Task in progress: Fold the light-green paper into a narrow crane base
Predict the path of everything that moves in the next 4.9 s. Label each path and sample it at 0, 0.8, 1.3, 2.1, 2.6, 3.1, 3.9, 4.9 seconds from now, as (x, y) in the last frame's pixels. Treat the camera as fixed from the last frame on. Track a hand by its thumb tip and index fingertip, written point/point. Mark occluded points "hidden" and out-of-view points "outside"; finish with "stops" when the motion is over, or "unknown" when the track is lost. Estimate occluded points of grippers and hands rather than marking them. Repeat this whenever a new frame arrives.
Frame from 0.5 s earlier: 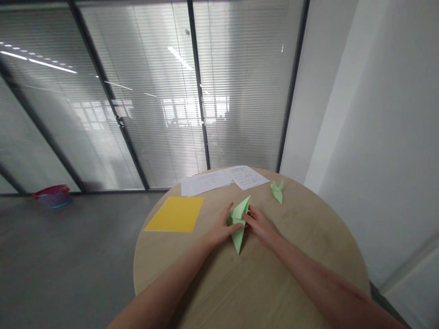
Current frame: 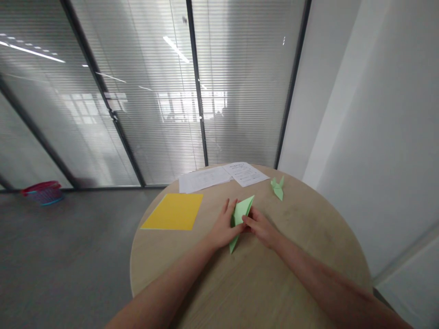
light-green folded origami paper: (240, 216) (241, 210) (238, 214) (241, 215) (241, 212) (235, 216) (241, 219) (249, 224)
left hand: (244, 225)/(236, 201) (241, 225)/(242, 204) (241, 226)/(241, 201) (234, 232)/(242, 205) (232, 219)/(238, 204) unknown
right hand: (241, 216)/(238, 204) (241, 217)/(238, 206) (240, 217)/(236, 207) (237, 226)/(236, 210) (234, 225)/(232, 217) (241, 223)/(238, 205) (247, 212)/(244, 199) (249, 224)/(236, 212)

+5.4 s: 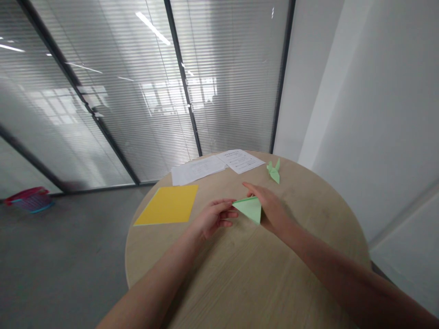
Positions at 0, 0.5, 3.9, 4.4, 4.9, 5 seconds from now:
light-green folded origami paper: (250, 208) (254, 207) (240, 218) (241, 219) (237, 215) (235, 214)
left hand: (232, 203)/(235, 202) (233, 199)/(232, 201) (228, 195)/(232, 196) (229, 197)/(231, 200) (229, 197)/(228, 205) (227, 195)/(226, 204)
right hand: (251, 207)/(241, 185) (251, 199)/(249, 176) (241, 225)/(229, 218) unknown

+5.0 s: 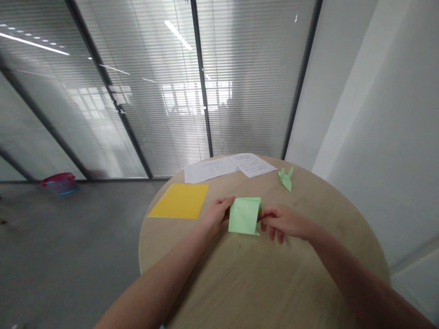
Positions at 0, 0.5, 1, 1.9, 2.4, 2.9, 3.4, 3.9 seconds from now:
light-green folded origami paper: (244, 216) (241, 215) (242, 221) (247, 219) (248, 218) (250, 223) (255, 222) (256, 223)
left hand: (238, 197)/(236, 205) (235, 196)/(235, 203) (238, 199)/(235, 208) (242, 201)/(243, 203) (242, 205)/(244, 202) (239, 206)/(243, 207) (240, 204)/(240, 204) (242, 207)/(244, 208)
right hand: (263, 224)/(257, 226) (252, 208)/(247, 200) (253, 214)/(245, 207) (250, 214)/(248, 212) (254, 215)/(251, 213) (256, 218)/(249, 211) (259, 211)/(255, 202) (258, 211)/(256, 208)

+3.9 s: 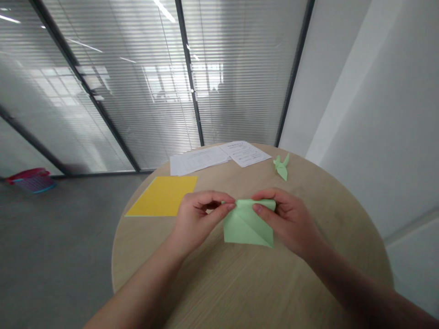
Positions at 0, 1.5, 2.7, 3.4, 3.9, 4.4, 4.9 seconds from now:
light-green folded origami paper: (249, 223) (236, 200) (243, 230) (246, 228) (246, 230) (245, 232) (244, 235)
left hand: (233, 205)/(235, 205) (226, 191)/(220, 198) (237, 212)/(248, 212) (239, 212)/(248, 210) (239, 212)/(249, 210) (237, 212)/(249, 210) (243, 211)/(250, 211)
right hand: (252, 208)/(250, 204) (274, 180)/(253, 174) (247, 219)/(246, 233) (249, 217)/(249, 228) (250, 216)/(247, 225) stops

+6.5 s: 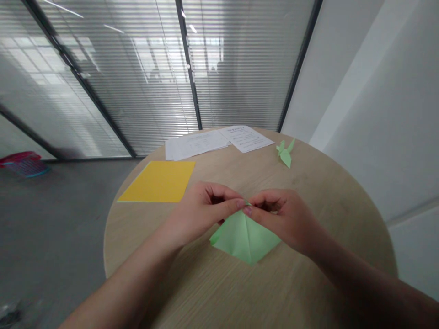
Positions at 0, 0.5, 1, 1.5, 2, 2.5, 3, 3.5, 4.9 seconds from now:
light-green folded origami paper: (246, 235) (242, 219) (249, 217) (241, 220) (238, 222) (243, 217) (246, 220) stops
left hand: (246, 205)/(246, 212) (236, 190)/(236, 197) (226, 203)/(223, 208) (221, 206)/(220, 210) (222, 205)/(224, 210) (228, 234)/(227, 234) (236, 225)/(238, 224) (235, 226)/(240, 214) (233, 229)/(244, 211)
right hand: (243, 211)/(243, 218) (244, 203)/(244, 208) (248, 200)/(250, 203) (238, 219)/(231, 216) (237, 219)/(234, 220) (247, 222)/(240, 223) (245, 216)/(242, 216) (246, 215)/(239, 204) unknown

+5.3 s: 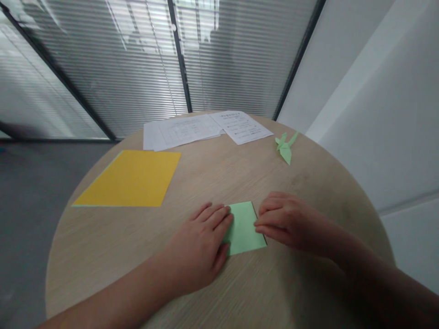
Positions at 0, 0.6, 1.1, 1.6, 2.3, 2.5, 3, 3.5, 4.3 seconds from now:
light-green folded origami paper: (243, 228) (242, 230) (238, 226) (237, 230) (235, 231) (235, 231) (234, 225) (232, 224) (250, 184)
left hand: (225, 244)/(236, 220) (224, 246)/(236, 217) (227, 242)/(210, 229) (224, 233)/(228, 223) (217, 227)/(225, 205) (217, 227)/(222, 203) (220, 219)/(213, 212) (216, 219)/(214, 219) (244, 203)/(237, 218)
right hand: (257, 230)/(262, 235) (249, 222)/(245, 205) (249, 215)/(243, 199) (242, 211)/(236, 206) (250, 214)/(248, 218) (263, 219)/(262, 227) (249, 204)/(248, 203) (235, 222)/(241, 211) (264, 176)/(278, 184)

